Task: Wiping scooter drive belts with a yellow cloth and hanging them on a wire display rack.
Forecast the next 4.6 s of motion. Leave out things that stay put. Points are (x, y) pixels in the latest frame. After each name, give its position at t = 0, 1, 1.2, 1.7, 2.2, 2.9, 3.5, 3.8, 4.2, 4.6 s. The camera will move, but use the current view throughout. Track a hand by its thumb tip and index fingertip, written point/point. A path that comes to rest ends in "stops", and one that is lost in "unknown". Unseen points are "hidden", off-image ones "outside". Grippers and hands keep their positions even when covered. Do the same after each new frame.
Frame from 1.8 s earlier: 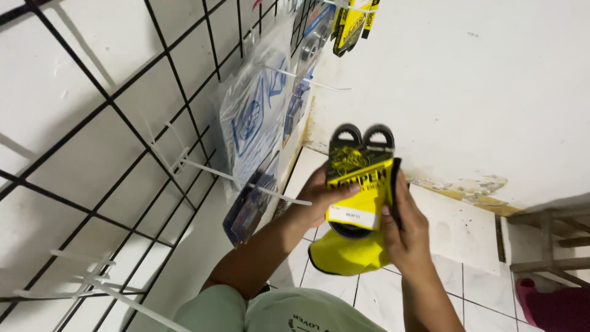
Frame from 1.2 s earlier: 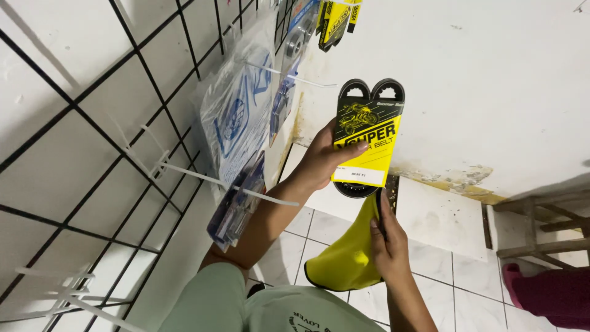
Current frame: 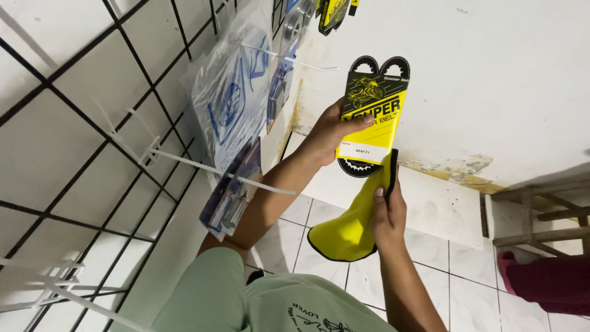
scooter drive belt in yellow sleeve: (372, 116) (342, 140) (340, 141) (344, 140) (337, 143) (336, 157) (336, 152) (335, 151) (340, 152) (342, 150)
yellow cloth with dark backing: (356, 223) (347, 214) (345, 208) (345, 227) (338, 220) (346, 215) (338, 225) (347, 219) (373, 191) (375, 188)
left hand: (373, 123)/(365, 106) (338, 141)/(333, 137) (335, 142)/(329, 138) (344, 144)/(334, 135) (338, 144)/(326, 137) (330, 153)/(331, 157) (327, 149)/(329, 150) (328, 154)/(333, 150) (332, 150)/(335, 145) (342, 154)/(345, 151)
right hand: (382, 188)/(393, 158) (366, 197)/(384, 170) (353, 202)/(376, 179) (370, 193)/(389, 172) (360, 199)/(380, 180) (365, 197)/(373, 174) (362, 204)/(369, 172) (362, 193)/(374, 169) (356, 214)/(383, 176) (351, 225)/(377, 180)

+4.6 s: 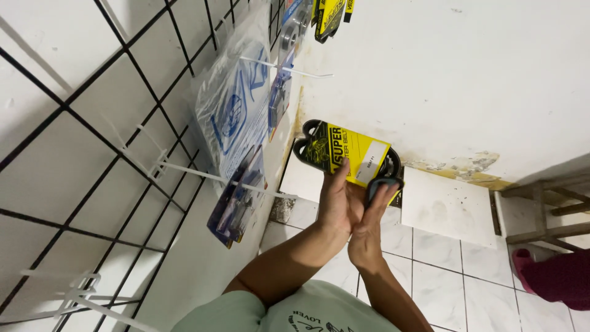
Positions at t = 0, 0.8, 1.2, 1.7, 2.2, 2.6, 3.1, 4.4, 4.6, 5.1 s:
scooter drive belt in yellow sleeve: (347, 155) (348, 161) (341, 151) (337, 147) (342, 148) (340, 149) (337, 148) (328, 154) (327, 151) (335, 153)
yellow cloth with dark backing: (383, 190) (389, 185) (363, 206) (358, 210) (360, 224) (354, 229) (374, 212) (357, 236) (346, 248) (366, 222)
left hand: (347, 159)/(350, 156) (358, 176)/(350, 162) (350, 170)/(338, 155) (346, 166)/(334, 152) (347, 164)/(343, 147) (347, 165)/(341, 145) (342, 165)/(338, 147) (343, 173)/(334, 158) (343, 170)/(334, 156) (349, 172)/(342, 157)
right hand: (361, 228)/(384, 182) (408, 180)/(407, 156) (373, 196)/(377, 175) (348, 208)/(368, 181) (369, 220)/(362, 194) (361, 223)/(357, 197) (383, 204)/(379, 176) (369, 219)/(368, 186) (362, 226)/(360, 191) (386, 203)/(384, 173)

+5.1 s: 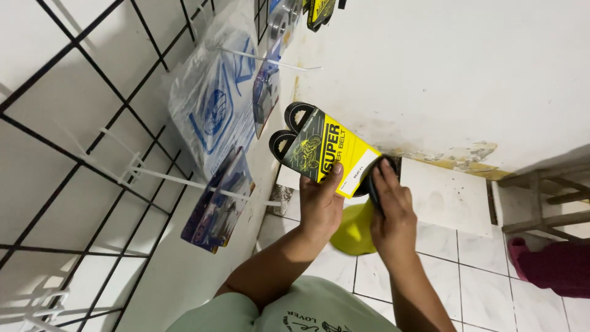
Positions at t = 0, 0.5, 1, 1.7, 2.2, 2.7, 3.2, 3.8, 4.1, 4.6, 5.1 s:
scooter drive belt in yellow sleeve: (324, 151) (312, 145) (325, 152) (359, 157) (339, 158) (325, 155) (320, 154) (325, 158) (329, 161) (325, 161) (314, 163)
yellow cloth with dark backing: (358, 223) (337, 241) (366, 209) (360, 236) (364, 219) (359, 217) (371, 205) (363, 224) (377, 212) (371, 226) (344, 247)
left hand: (339, 171)/(332, 155) (326, 161)/(311, 147) (340, 171)/(327, 153) (362, 172)/(316, 130) (314, 156)/(346, 129) (286, 160)/(329, 123) (287, 159)/(322, 124) (290, 164)/(326, 128) (291, 164)/(332, 130) (291, 168)/(329, 130) (294, 179)/(309, 135)
right hand: (379, 203)/(376, 171) (356, 214)/(340, 193) (387, 192)/(380, 166) (381, 201)/(402, 184) (355, 220)/(352, 207) (366, 214)/(350, 202) (377, 207)/(362, 184) (374, 216)/(356, 210) (386, 216)/(370, 203) (385, 203)/(379, 188) (360, 230)/(353, 200)

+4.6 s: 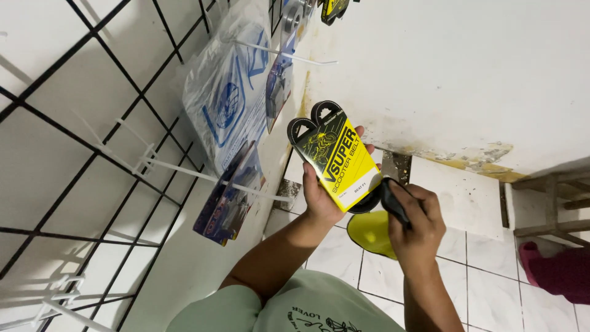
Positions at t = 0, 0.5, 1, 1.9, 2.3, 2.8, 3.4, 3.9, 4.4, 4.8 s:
scooter drive belt in yellow sleeve: (335, 157) (324, 158) (332, 159) (331, 158) (336, 163) (327, 163) (329, 160) (369, 196) (354, 200) (351, 205)
yellow cloth with dark backing: (380, 224) (351, 244) (386, 206) (360, 234) (383, 238) (357, 252) (347, 243) (388, 230) (366, 251) (357, 253)
left hand: (301, 162)/(339, 126) (303, 174)/(320, 130) (301, 167)/(336, 129) (299, 165)/(334, 129) (309, 170)/(341, 131) (304, 183)/(330, 134) (318, 182)/(327, 136) (371, 231)/(379, 183) (368, 224)/(381, 201) (360, 230)/(372, 200)
right hand: (395, 201)/(389, 186) (368, 228)/(362, 197) (386, 219)/(373, 202) (378, 221)/(361, 208) (397, 213)/(389, 192) (369, 234)/(362, 210) (367, 246)/(353, 212) (374, 236)/(371, 222) (417, 221)/(415, 206) (399, 232)/(398, 218)

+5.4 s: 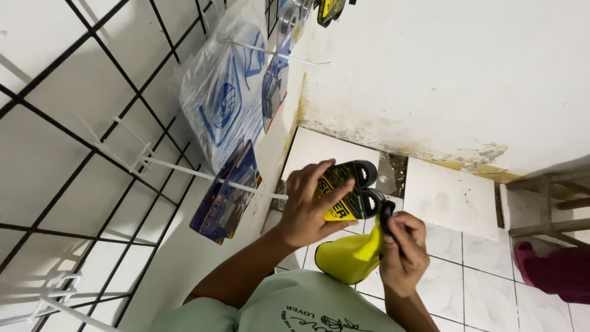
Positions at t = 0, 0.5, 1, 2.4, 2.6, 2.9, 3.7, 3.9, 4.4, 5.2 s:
scooter drive belt in yellow sleeve: (337, 192) (345, 205) (354, 184) (352, 192) (355, 195) (358, 207) (357, 193) (355, 190) (354, 174) (343, 165)
yellow cloth with dark backing: (355, 254) (368, 247) (360, 233) (373, 245) (375, 249) (381, 250) (376, 247) (376, 244) (376, 227) (396, 230)
left hand: (358, 221)/(353, 181) (356, 233)/(367, 200) (375, 215)/(368, 169) (373, 226)/(371, 181) (375, 230)/(374, 185) (376, 233)/(386, 202) (373, 220)/(384, 191) (372, 215)/(382, 185) (379, 206)/(376, 164) (313, 146)/(358, 138)
right hand: (384, 235)/(388, 223) (397, 228)/(390, 216) (391, 213)/(402, 192) (411, 229)/(398, 183) (410, 228)/(400, 177) (424, 231)/(398, 170) (402, 217)/(411, 167) (382, 219)/(412, 169) (392, 205)/(416, 188) (433, 211)/(458, 178)

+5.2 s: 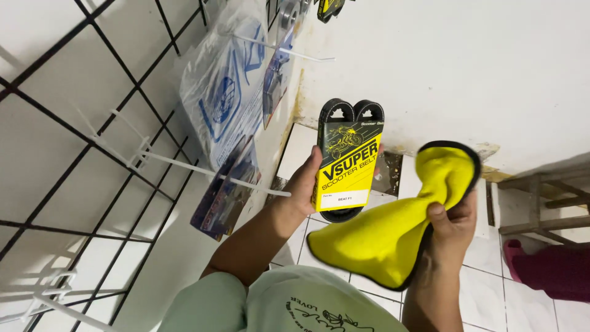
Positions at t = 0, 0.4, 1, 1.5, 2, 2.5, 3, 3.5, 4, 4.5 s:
scooter drive belt in yellow sleeve: (348, 160) (354, 166) (365, 174) (363, 173) (351, 150) (365, 167) (373, 168) (381, 145) (379, 134) (389, 146)
yellow cloth with dark backing: (398, 226) (408, 201) (401, 196) (385, 231) (377, 224) (410, 187) (412, 197) (372, 210) (359, 214) (377, 214)
left hand: (320, 142)/(364, 134) (321, 153)/(358, 153) (332, 159)/(368, 167) (332, 151)/(376, 155) (313, 138)/(346, 137) (336, 145)/(371, 152) (347, 149)/(381, 159) (349, 130)/(385, 139) (345, 110)/(384, 126) (356, 141)/(383, 148)
right hand: (437, 208)/(461, 175) (422, 204)/(459, 170) (393, 180)/(419, 164) (389, 206)/(385, 194) (374, 210)/(364, 206) (407, 171)/(399, 163) (416, 163)/(412, 139) (379, 185)/(373, 173) (350, 189)/(341, 185) (381, 166)/(377, 160)

